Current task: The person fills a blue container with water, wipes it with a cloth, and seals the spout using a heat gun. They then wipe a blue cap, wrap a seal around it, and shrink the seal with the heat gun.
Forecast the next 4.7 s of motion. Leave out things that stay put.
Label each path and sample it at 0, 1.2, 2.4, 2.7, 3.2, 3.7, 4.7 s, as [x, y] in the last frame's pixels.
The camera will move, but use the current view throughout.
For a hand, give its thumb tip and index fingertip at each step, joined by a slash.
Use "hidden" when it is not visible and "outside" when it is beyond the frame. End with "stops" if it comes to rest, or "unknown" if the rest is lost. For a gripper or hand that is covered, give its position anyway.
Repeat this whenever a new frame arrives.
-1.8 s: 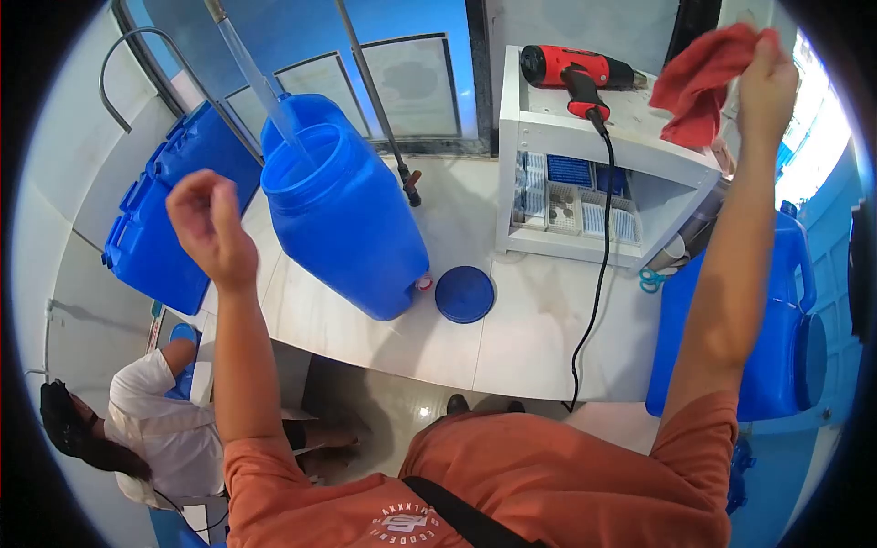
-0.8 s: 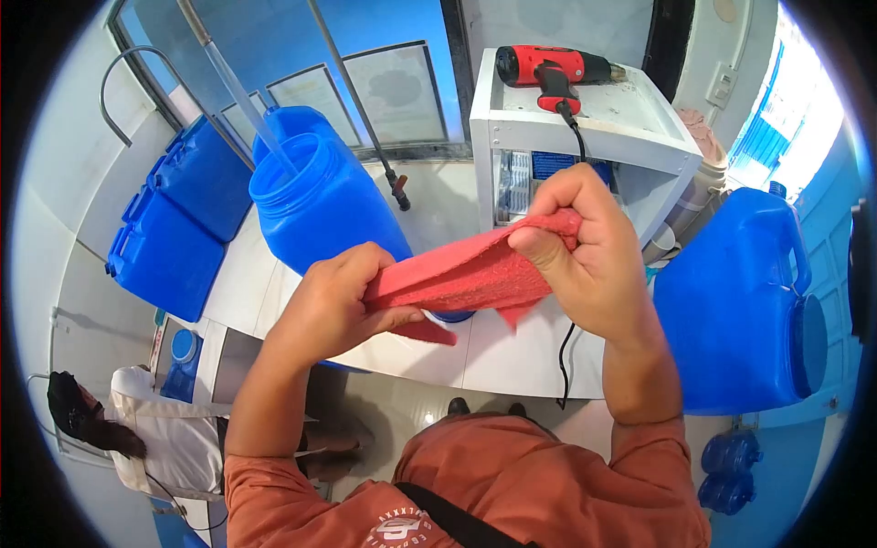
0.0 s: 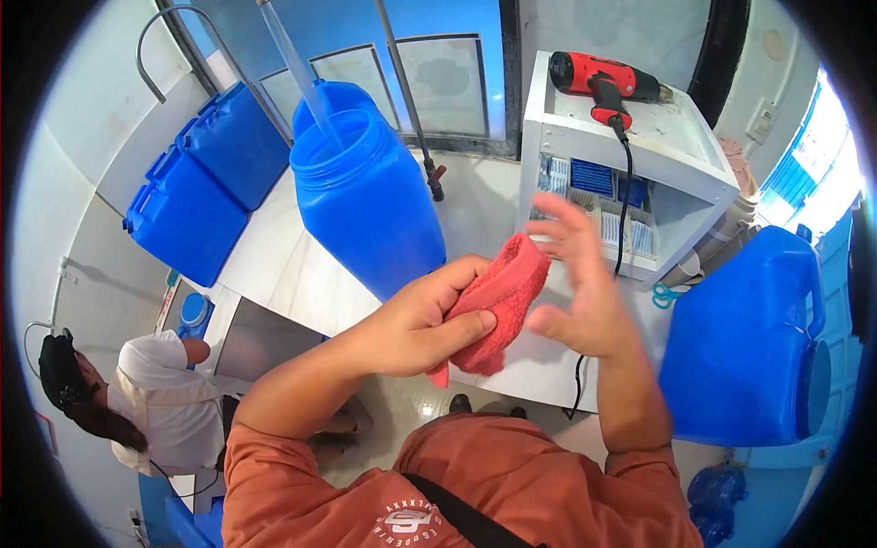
red cloth: [496, 304] [368, 174] [436, 230] [384, 148] [327, 185] [356, 261] [445, 252]
left hand: [491, 315]/[510, 281] [284, 150]/[304, 136] [286, 156]/[305, 143] [284, 153]/[307, 143] [246, 158]/[303, 146] [252, 158]/[315, 142] [260, 175]/[305, 151]
right hand: [523, 307]/[543, 230] [392, 184]/[407, 142] [433, 190]/[418, 188] [397, 163]/[399, 119] [296, 238]/[283, 206] [382, 297]/[354, 286] [446, 217]/[429, 224]

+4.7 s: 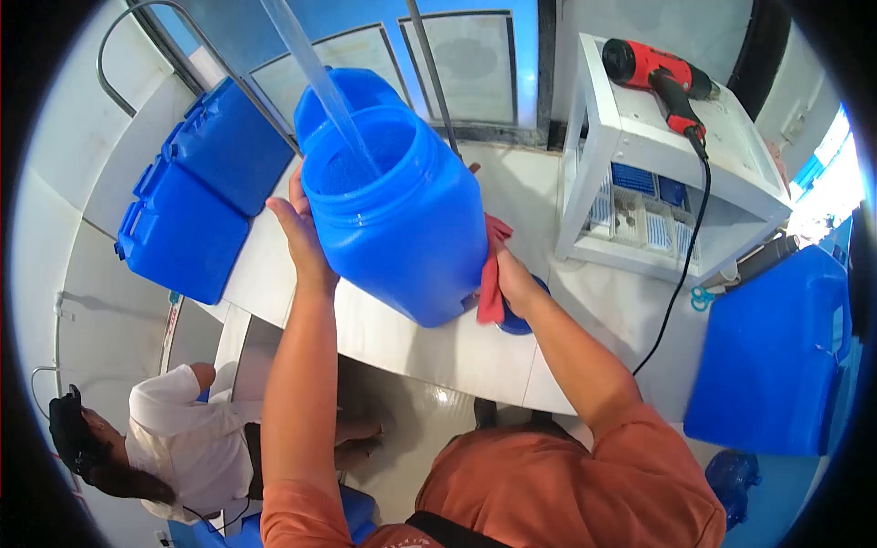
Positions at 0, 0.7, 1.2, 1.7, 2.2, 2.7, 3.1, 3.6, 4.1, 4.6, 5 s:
red cloth: [492, 270] [440, 125] [563, 279] [575, 325] [594, 326] [548, 400] [426, 416] [323, 242] [310, 213] [312, 210] [305, 144]
left hand: [260, 200]/[315, 159] [271, 203]/[316, 166] [353, 317]/[345, 287] [546, 339]/[546, 306] [550, 336]/[540, 303] [490, 423]/[471, 413] [492, 400]/[474, 374] [279, 200]/[301, 152] [291, 198]/[294, 161] [300, 191]/[327, 168] [294, 92]/[321, 97]
right hand: [490, 229]/[467, 233] [435, 136]/[410, 155] [621, 243]/[565, 232] [615, 311]/[596, 293] [644, 305]/[643, 278] [588, 380]/[589, 358] [462, 291]/[465, 246] [489, 173]/[451, 150] [493, 177]/[457, 154] [496, 181]/[457, 157] [497, 183]/[458, 163]

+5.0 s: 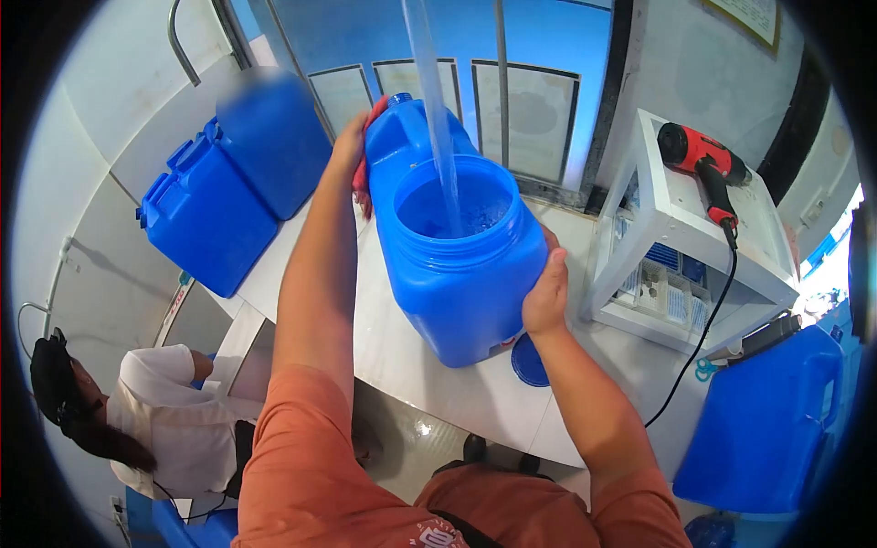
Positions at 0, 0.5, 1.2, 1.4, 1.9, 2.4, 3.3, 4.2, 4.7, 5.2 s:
red cloth: [364, 164] [370, 156] [427, 341] [382, 196] [468, 330] [540, 262] [531, 313] [533, 307] [528, 240] [442, 347]
left hand: [365, 110]/[389, 121] [395, 154]/[433, 143] [412, 352]/[394, 280] [348, 194]/[375, 157] [524, 386]/[451, 306] [320, 265]/[294, 206] [349, 184]/[396, 165] [350, 188]/[395, 172] [347, 188]/[397, 173] [343, 190]/[391, 171]
right hand: [563, 249]/[524, 221] [562, 250]/[526, 221] [558, 260]/[532, 220] [550, 265]/[529, 229] [577, 370]/[567, 341] [485, 320]/[519, 259] [514, 220]/[489, 229] [533, 251]/[511, 242] [529, 272]/[543, 206] [436, 370]/[422, 348]

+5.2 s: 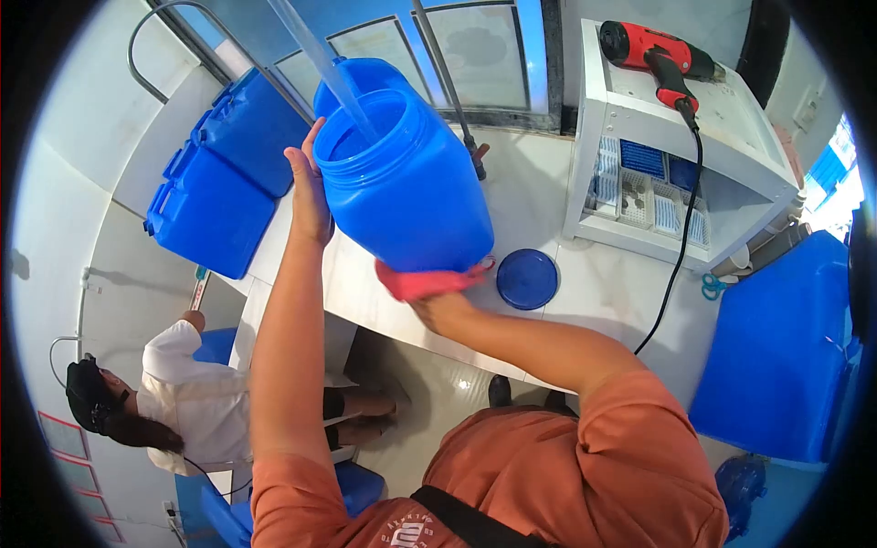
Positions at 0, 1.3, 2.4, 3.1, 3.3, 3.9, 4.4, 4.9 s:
red cloth: [428, 281] [391, 74] [377, 222] [333, 154] [330, 118] [408, 296] [415, 294] [426, 291]
left hand: [278, 147]/[330, 124] [280, 155]/[322, 124] [323, 215]/[317, 178] [315, 123]/[319, 118] [320, 82]/[322, 82] [363, 244]/[387, 233] [329, 153]/[362, 143] [391, 285]/[383, 256]
right hand: [425, 304]/[409, 285] [384, 78]/[374, 75] [432, 213]/[423, 176] [448, 201]/[478, 144] unknown

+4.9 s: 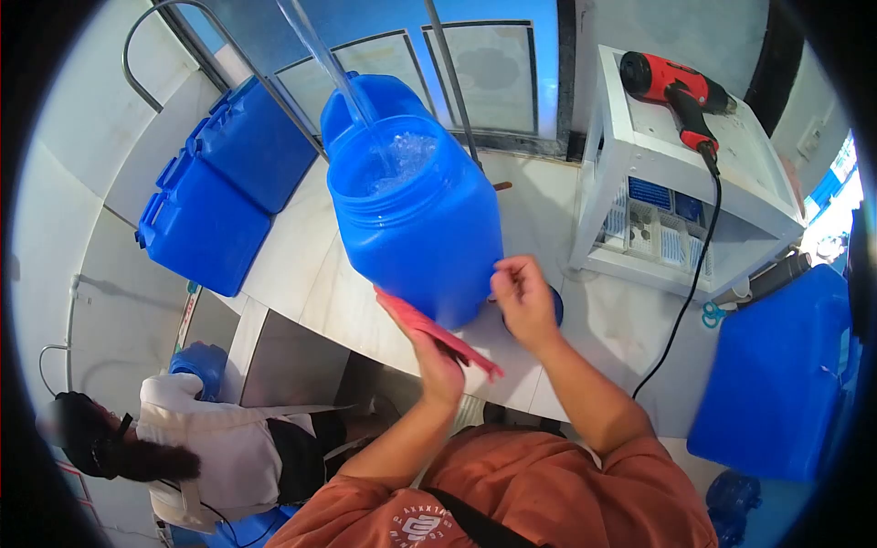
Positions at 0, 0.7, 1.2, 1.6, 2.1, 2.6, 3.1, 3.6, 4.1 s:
red cloth: [438, 333] [445, 213] [494, 259] [503, 232] [493, 187] [505, 231] [515, 239] [545, 266] [628, 345]
round dark blue lid: [551, 308] [551, 308] [551, 308] [551, 308] [551, 308] [551, 308] [551, 308] [551, 308] [572, 326]
left hand: [405, 329]/[392, 293] [341, 271]/[328, 203] [345, 272]/[329, 205] [347, 273]/[328, 206] [349, 271]/[330, 207] [351, 272]/[329, 208] [348, 273]/[329, 210] [527, 375]/[494, 327] [562, 359]/[556, 308]
right hand: [492, 280]/[496, 261] [458, 177]/[467, 124] [504, 214]/[488, 187] [473, 148]/[436, 163] [477, 147]/[447, 149] [466, 151]/[444, 153] [518, 206]/[511, 191] [553, 237]/[547, 218] [652, 329]/[640, 310]

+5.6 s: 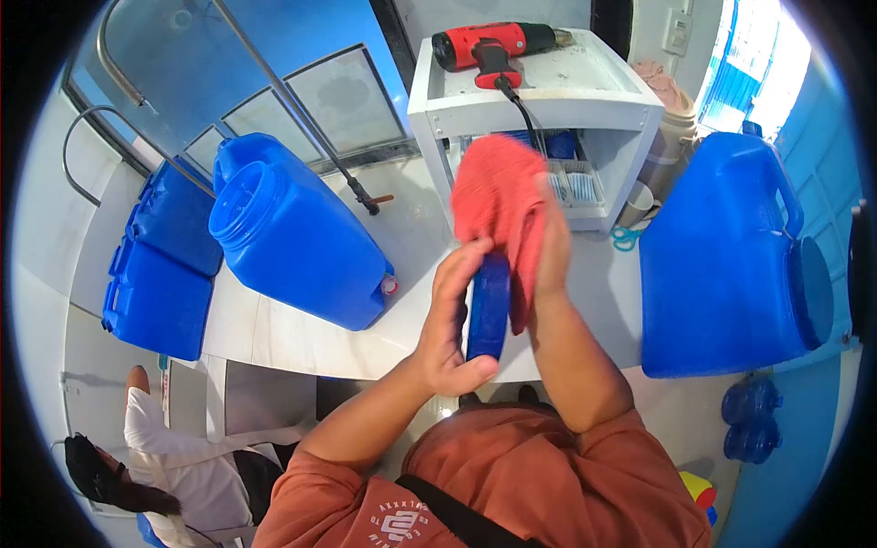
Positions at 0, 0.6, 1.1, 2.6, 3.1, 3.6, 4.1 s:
red cloth: [500, 205] [595, 84] stops
round dark blue lid: [489, 308] [227, 198] [246, 204] [279, 257] [275, 265] [275, 263] [276, 255]
printed plastic seal: hidden hidden hidden hidden hidden [544, 143] [606, 232]
left hand: [496, 373]/[467, 248] [224, 218]/[191, 204] [174, 167]/[189, 163] [307, 297]/[292, 204] [276, 233]/[237, 208] [298, 245]/[281, 190] [297, 324]/[294, 195]
right hand: [546, 171]/[506, 155] [489, 111]/[497, 72] [561, 214]/[564, 205] [483, 155]/[486, 153] [524, 125]/[527, 120] [550, 136]/[547, 132] [614, 221]/[617, 217]

